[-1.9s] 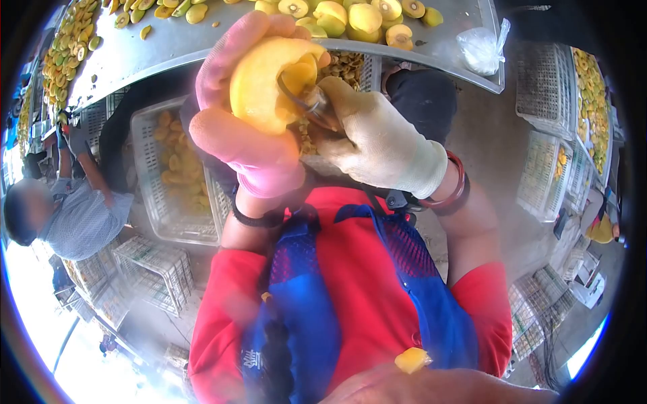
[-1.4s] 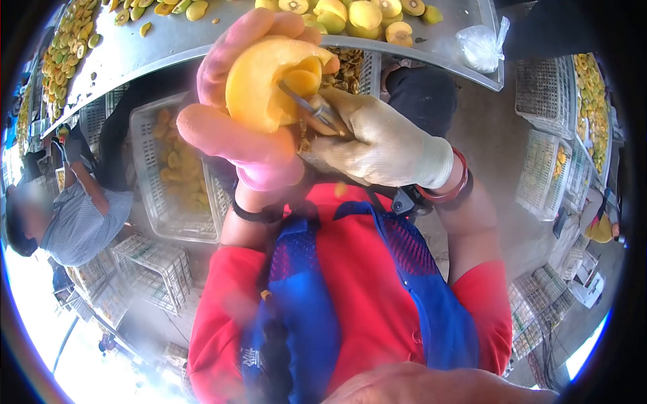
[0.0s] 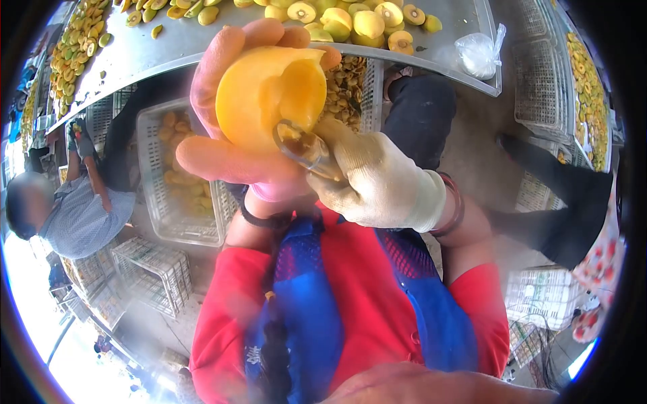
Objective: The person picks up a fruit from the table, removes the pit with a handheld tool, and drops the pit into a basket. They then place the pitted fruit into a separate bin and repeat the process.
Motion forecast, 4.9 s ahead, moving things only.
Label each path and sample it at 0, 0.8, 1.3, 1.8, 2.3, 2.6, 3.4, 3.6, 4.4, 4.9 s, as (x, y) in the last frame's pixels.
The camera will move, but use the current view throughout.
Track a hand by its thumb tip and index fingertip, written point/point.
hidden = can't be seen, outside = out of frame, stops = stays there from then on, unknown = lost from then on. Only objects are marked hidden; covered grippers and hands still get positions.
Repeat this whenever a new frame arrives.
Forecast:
metal loop pitting tool with wooden handle: (311, 154) (326, 155) (335, 105) (349, 122) (441, 74) (442, 62) (438, 69) (441, 75) (338, 126) (181, 313)
peeled yellow peach half: (270, 97) (252, 91) (272, 92) (278, 91) (246, 180) (267, 338) outside (237, 259) (243, 95) (276, 89)
left hand: (168, 187)/(216, 36) (151, 169)/(204, 34) (145, 158)/(234, 26) (151, 134)/(252, 21) (97, 251)/(173, 23) outside outside/(27, 286) (81, 323)/outside (122, 153)/(207, 20) (146, 121)/(249, 12)
right hand: (311, 181)/(308, 143) (329, 186)/(330, 153) (376, 135)/(353, 87) (371, 157)/(384, 132) (432, 112)/(412, 83) (441, 99)/(420, 75) (433, 97)/(413, 74) (432, 103)/(413, 72) (372, 169)/(355, 115) (261, 279)/(256, 222)

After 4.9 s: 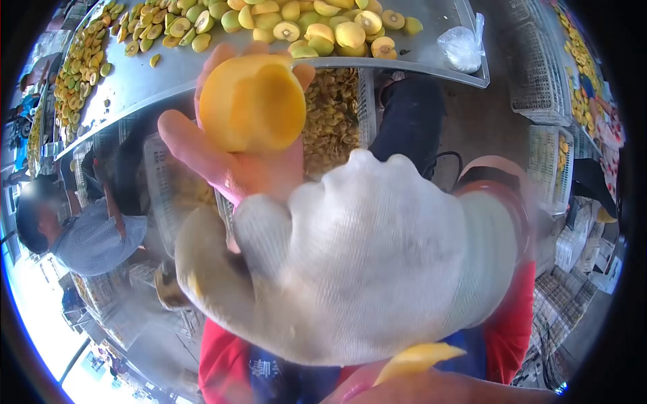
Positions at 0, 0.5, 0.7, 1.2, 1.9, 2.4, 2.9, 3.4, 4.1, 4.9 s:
metal loop pitting tool with wooden handle: (172, 288) (278, 107) (313, 77) (305, 93) (321, 119) (307, 140) (323, 119) (316, 130) (303, 129) (306, 122)
peeled yellow peach half: (253, 104) (239, 108) (235, 109) (242, 105) (264, 101) (267, 98) (187, 95) hidden hidden hidden
left hand: (149, 138)/(224, 42) (151, 136)/(221, 52) (148, 135)/(216, 52) (153, 130)/(228, 51) (173, 109)/(264, 48) (182, 151)/(253, 44) (142, 118)/(176, 74) (198, 166)/(188, 157) (139, 119)/(133, 121) (221, 43)/(208, 49)
right hand: (243, 263)/(234, 210) (327, 138)/(299, 96) (344, 107)/(333, 69) (326, 126)/(333, 98) (334, 141)/(335, 126) (322, 173)/(316, 175) (325, 144)/(318, 132) (320, 146)/(322, 137) (304, 141)/(310, 131) (309, 136)/(314, 125)

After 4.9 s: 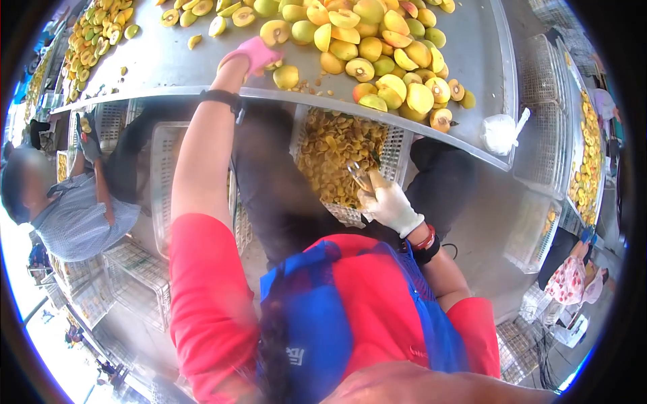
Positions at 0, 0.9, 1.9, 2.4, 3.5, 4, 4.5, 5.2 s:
metal loop pitting tool with wooden handle: (361, 178) (396, 167) (368, 195) (366, 200) (360, 220) (357, 215) (357, 230) (369, 267)
greenish peach half: (272, 63) (378, 174) (364, 188) (366, 195) (359, 208) (360, 208) (370, 221) hidden
left hand: (285, 54)/(265, 53) (375, 178)/(372, 151) (345, 190)/(364, 162) (357, 208)/(366, 171) (319, 182)/(370, 191) (331, 184)/(374, 193) (370, 202)/(383, 211) (205, 144)/(190, 136)
right hand: (361, 193)/(368, 182) (376, 181)/(393, 161) (356, 218)/(360, 195) (357, 219)/(353, 195) (353, 239)/(345, 218) (351, 229)/(347, 214) (348, 247)/(350, 244) (406, 271)/(402, 260)

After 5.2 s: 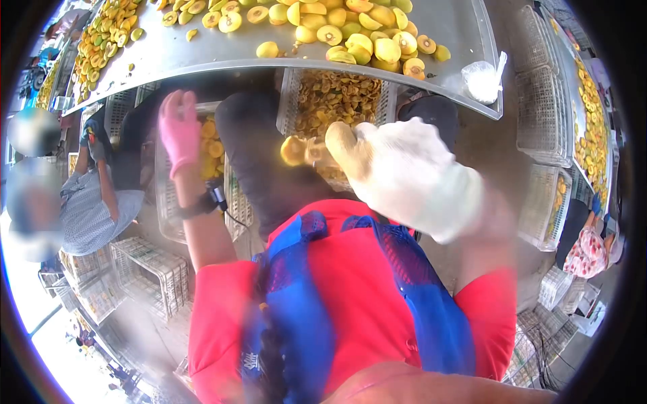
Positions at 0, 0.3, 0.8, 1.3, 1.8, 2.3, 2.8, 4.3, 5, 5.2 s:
metal loop pitting tool with wooden handle: (316, 153) (311, 185) (357, 142) (374, 126) (357, 119) (361, 64) (358, 95) (338, 124) (333, 134) (332, 127)
yellow peach half: (231, 21) (231, 21) (231, 21) (231, 21) (241, 26) (327, 69) (345, 104) (325, 96) (321, 105) (321, 99)
peach pit with yellow flesh: (293, 151) (286, 183) hidden hidden hidden hidden hidden hidden hidden hidden
left hand: (191, 92)/(181, 92) (253, 79)/(243, 71) (261, 73)/(255, 66) (218, 19)/(202, 24) (244, 28)/(223, 25) (327, 72)/(321, 52) (327, 79)/(346, 73) (287, 80)/(329, 78) (287, 86)/(331, 85) (287, 78)/(327, 80)
right hand: (362, 161)/(350, 142) (385, 208)/(377, 186) (386, 208)/(390, 180) (384, 143)/(380, 119) (361, 129)/(360, 118) (341, 86)/(349, 58) (352, 111)/(358, 81) (335, 144)/(337, 117) (326, 154)/(318, 137) (328, 138)/(322, 126)

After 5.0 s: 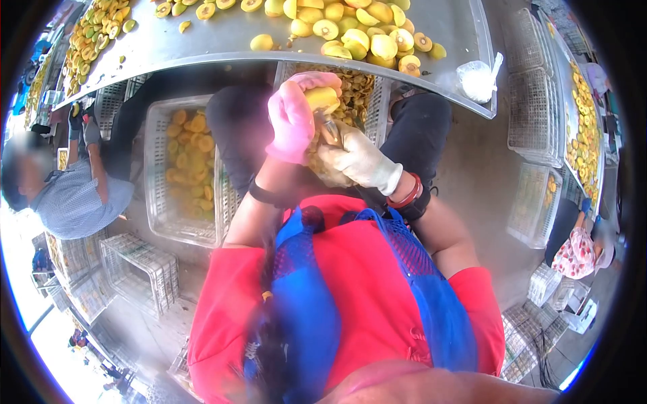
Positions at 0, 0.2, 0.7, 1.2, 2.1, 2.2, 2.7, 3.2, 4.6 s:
metal loop pitting tool with wooden handle: (329, 129) (328, 122) (327, 129) (321, 131) (318, 145) (315, 147) (292, 145) (334, 101) (333, 119)
yellow peach half: (321, 100) (322, 93) (321, 102) (314, 104) (327, 117) (325, 121) (227, 108) hidden hidden
yellow peach half: (262, 43) (262, 43) (262, 43) (262, 43) (262, 43) (262, 43) (262, 43) (262, 43) (318, 100)
left hand: (286, 80)/(329, 80) (285, 71)/(325, 75) (274, 76)/(325, 85) (268, 81)/(319, 88) (311, 91)/(329, 108) (313, 94)/(326, 112) (179, 97)/(225, 83) (211, 50)/(195, 43) (290, 66)/(339, 81)
right hand: (322, 150)/(313, 132) (324, 133)/(318, 121) (319, 147)/(311, 131) (318, 152)/(307, 137) (313, 169)/(311, 159) (315, 172)/(313, 168) (291, 164)/(287, 159) (323, 115)/(325, 114) (327, 134)/(332, 118)

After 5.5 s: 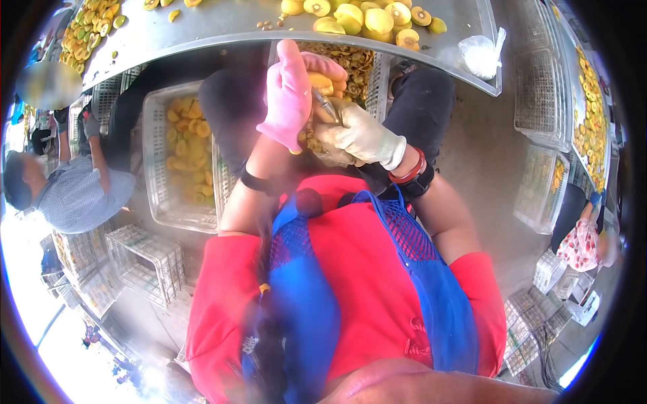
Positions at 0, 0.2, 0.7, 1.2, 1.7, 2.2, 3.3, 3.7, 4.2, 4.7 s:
metal loop pitting tool with wooden handle: (326, 108) (324, 123) (337, 117) (319, 104) (237, 167) (331, 102) (345, 107) (343, 104) (347, 74) (352, 82)
yellow peach half: (319, 84) (329, 96) (213, 85) hidden hidden hidden hidden hidden hidden hidden
yellow peach half: hidden hidden hidden hidden hidden hidden outside outside (301, 23) (335, 58)
left hand: (285, 38)/(334, 77) (306, 55)/(339, 85) (161, 70)/(216, 64) (132, 55)/(149, 32) unknown
right hand: (314, 126)/(312, 119) (317, 143)/(318, 140) (335, 130)/(333, 113) (314, 118)/(321, 109) (291, 176)/(284, 170) (321, 121)/(326, 120) (337, 123)/(340, 113) (336, 119)/(341, 111) (336, 92)/(342, 83) (334, 93)/(341, 90)

